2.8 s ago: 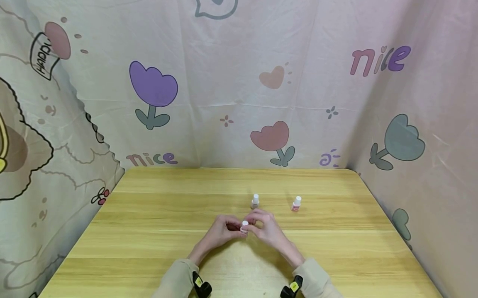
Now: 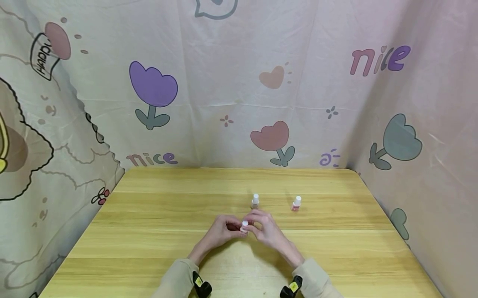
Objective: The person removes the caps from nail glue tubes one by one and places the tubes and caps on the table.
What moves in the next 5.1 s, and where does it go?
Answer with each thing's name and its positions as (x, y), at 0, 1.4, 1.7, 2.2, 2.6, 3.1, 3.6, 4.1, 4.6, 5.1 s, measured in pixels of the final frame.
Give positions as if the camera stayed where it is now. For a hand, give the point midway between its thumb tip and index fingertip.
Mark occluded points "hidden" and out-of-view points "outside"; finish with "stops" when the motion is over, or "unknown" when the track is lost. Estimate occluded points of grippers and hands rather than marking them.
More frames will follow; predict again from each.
small pink nail glue bottle: (243, 231) (243, 231) (244, 231) (244, 230) (243, 230) (241, 228) (237, 227) (233, 226) (228, 225) (227, 223)
white brush cap: (245, 224) (245, 223) (246, 223) (247, 220) (248, 219) (248, 217) (248, 216) (248, 213) (248, 212) (246, 210)
left hand: (243, 235) (241, 235) (242, 235) (242, 235) (241, 234) (240, 233) (234, 232) (230, 230) (226, 228) (225, 227)
right hand: (237, 229) (237, 229) (238, 227) (240, 223) (240, 222) (243, 219) (243, 217) (245, 216) (243, 214) (242, 213)

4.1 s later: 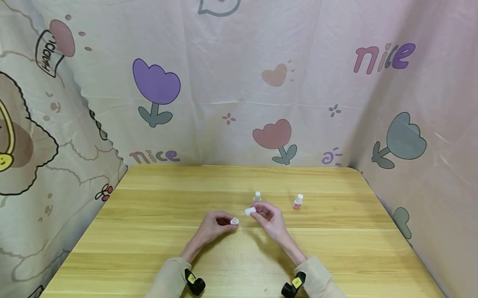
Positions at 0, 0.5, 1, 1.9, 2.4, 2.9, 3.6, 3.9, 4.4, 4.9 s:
small pink nail glue bottle: (235, 223) (230, 222) (229, 221) (228, 220) (226, 218) (220, 213) (213, 206) (212, 204) stops
white brush cap: (250, 211) (249, 210) (248, 208) (249, 208) (248, 209) (242, 209) (228, 204) (225, 203) stops
left hand: (232, 227) (228, 226) (226, 224) (225, 224) (223, 223) (218, 217) (209, 210) (208, 207) stops
right hand: (246, 213) (245, 212) (244, 210) (244, 210) (241, 211) (235, 212) (222, 208) (218, 207) stops

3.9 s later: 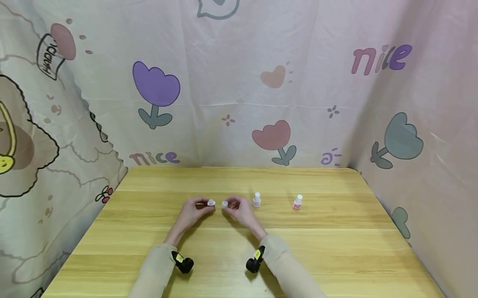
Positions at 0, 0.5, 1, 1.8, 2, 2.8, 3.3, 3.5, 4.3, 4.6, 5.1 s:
left hand: (208, 208) (208, 206) (208, 206) (207, 206) (207, 206) (203, 206) (202, 206) (201, 206) (207, 214) (221, 215) (242, 211)
right hand: (218, 208) (217, 207) (216, 206) (217, 206) (217, 206) (218, 205) (223, 207) (225, 208) (247, 212) (259, 211) (269, 212)

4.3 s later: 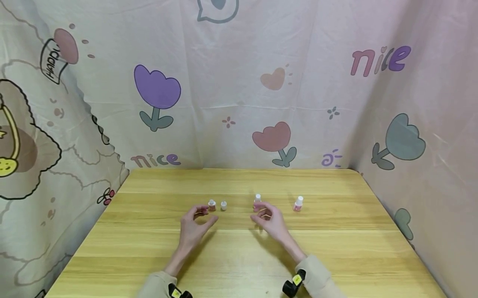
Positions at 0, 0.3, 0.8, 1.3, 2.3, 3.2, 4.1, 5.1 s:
pale nail glue bottle with white cap: (258, 201) (258, 201) (258, 201) (258, 201) (258, 202) (253, 218) (251, 226) (251, 227)
left hand: (208, 215) (222, 217) (243, 212) (250, 205) (255, 207) (251, 225) (248, 234) (249, 233)
right hand: (248, 213) (260, 212) (269, 213) (272, 215) (271, 216) (269, 218) (251, 225) (245, 226)

